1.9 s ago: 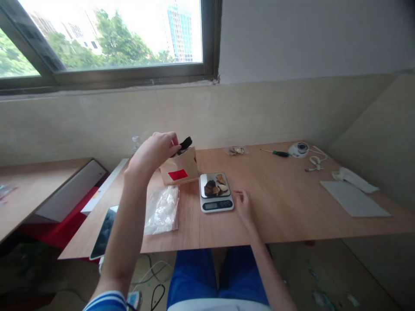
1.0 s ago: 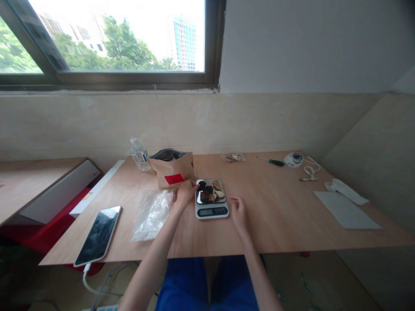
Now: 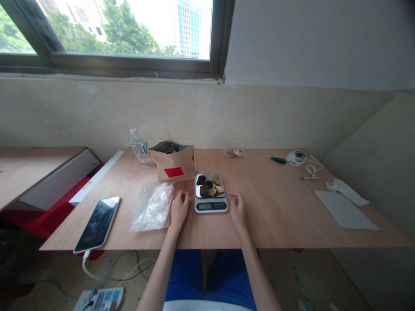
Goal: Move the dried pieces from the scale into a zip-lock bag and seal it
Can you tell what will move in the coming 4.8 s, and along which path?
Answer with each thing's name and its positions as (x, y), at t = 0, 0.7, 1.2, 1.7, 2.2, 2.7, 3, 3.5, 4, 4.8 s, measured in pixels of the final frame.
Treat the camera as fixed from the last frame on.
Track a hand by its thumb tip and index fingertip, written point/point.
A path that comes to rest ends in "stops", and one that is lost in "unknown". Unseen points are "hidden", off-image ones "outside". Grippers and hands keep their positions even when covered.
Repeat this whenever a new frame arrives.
clear zip-lock bag: hidden (148, 211) (155, 207) (190, 199) (198, 198) (198, 192) (195, 194) (198, 199) (194, 199) (189, 198)
pale dried slice: (220, 189) (220, 189) (220, 189) (220, 189) (220, 189) (219, 189) (223, 190) (198, 197) (194, 201) (190, 207)
left hand: (189, 193)/(189, 199) (165, 210)/(161, 205) (167, 208)/(167, 202) (173, 191)/(175, 184) (191, 194)/(193, 186) (191, 185)/(198, 188) (187, 190)/(192, 187) (188, 192)/(192, 188) (187, 193)/(189, 189) (181, 195)/(182, 189)
right hand: (233, 199)/(230, 196) (234, 199)/(231, 196) (222, 202)/(217, 197) (208, 203)/(205, 201) (214, 195)/(205, 194) (218, 194)/(216, 187) (226, 191)/(226, 186) (202, 195)/(200, 193) (202, 199)/(195, 194) (210, 198)/(209, 192)

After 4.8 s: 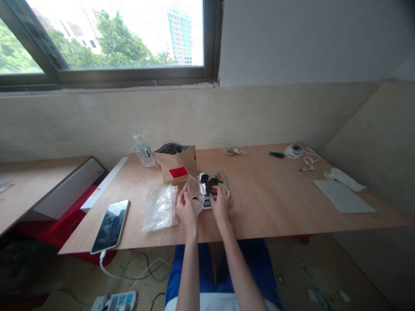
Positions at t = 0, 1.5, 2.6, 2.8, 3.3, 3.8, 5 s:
round brown dried piece: (213, 190) (196, 196) (198, 196) (200, 196) (198, 197) stops
dark brown dried piece: (213, 181) (218, 182) (213, 171) (201, 177) hidden hidden hidden
tan dried slice: (219, 177) (219, 177) (219, 177) (218, 180) (217, 185) (200, 178) (196, 195)
right hand: (214, 194)/(212, 189) (216, 183)/(217, 177) (213, 169)/(217, 168) (202, 173)/(203, 171) (216, 187)/(215, 180) (204, 170)/(202, 166) (199, 176)/(195, 173)

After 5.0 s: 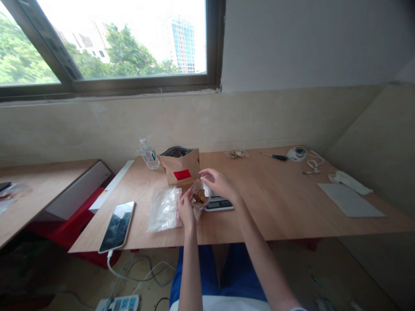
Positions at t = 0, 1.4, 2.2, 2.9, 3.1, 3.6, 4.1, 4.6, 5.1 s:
clear zip-lock bag: (200, 198) (218, 200) (220, 207) stops
tan dried slice: (201, 195) (222, 204) (223, 211) stops
left hand: (189, 192)/(192, 188) (201, 191)/(204, 190) (201, 199)/(205, 205) (202, 199)/(203, 199) (201, 199)/(203, 199) (202, 199)/(203, 199) (203, 199)/(203, 198) (203, 199)/(204, 198) (207, 200)/(207, 199)
right hand: (203, 178)/(199, 175) (235, 189)/(231, 190) (238, 196)/(236, 196) (240, 196)/(237, 195) (241, 196)/(238, 195) (240, 197)/(238, 196) (241, 196)/(240, 196) (242, 196)/(240, 197) (237, 198)/(235, 199)

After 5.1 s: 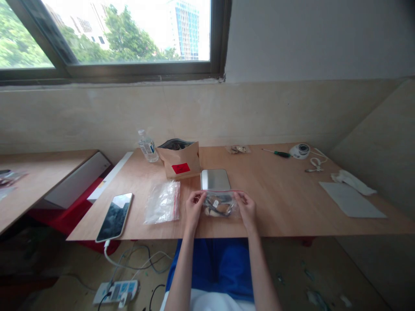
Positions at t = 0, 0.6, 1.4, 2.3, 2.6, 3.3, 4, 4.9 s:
left hand: (205, 195)/(205, 194) (205, 194)/(205, 194) (208, 196)/(207, 196) (211, 197)/(210, 197) (209, 197)/(208, 197) (212, 198)/(211, 197) stops
right hand: (235, 194)/(234, 194) (236, 193)/(234, 193) (233, 195)/(230, 195) (231, 196)/(228, 196) (230, 196)/(227, 196) (225, 197)/(223, 196) (219, 198)/(219, 197) (216, 198)/(216, 198)

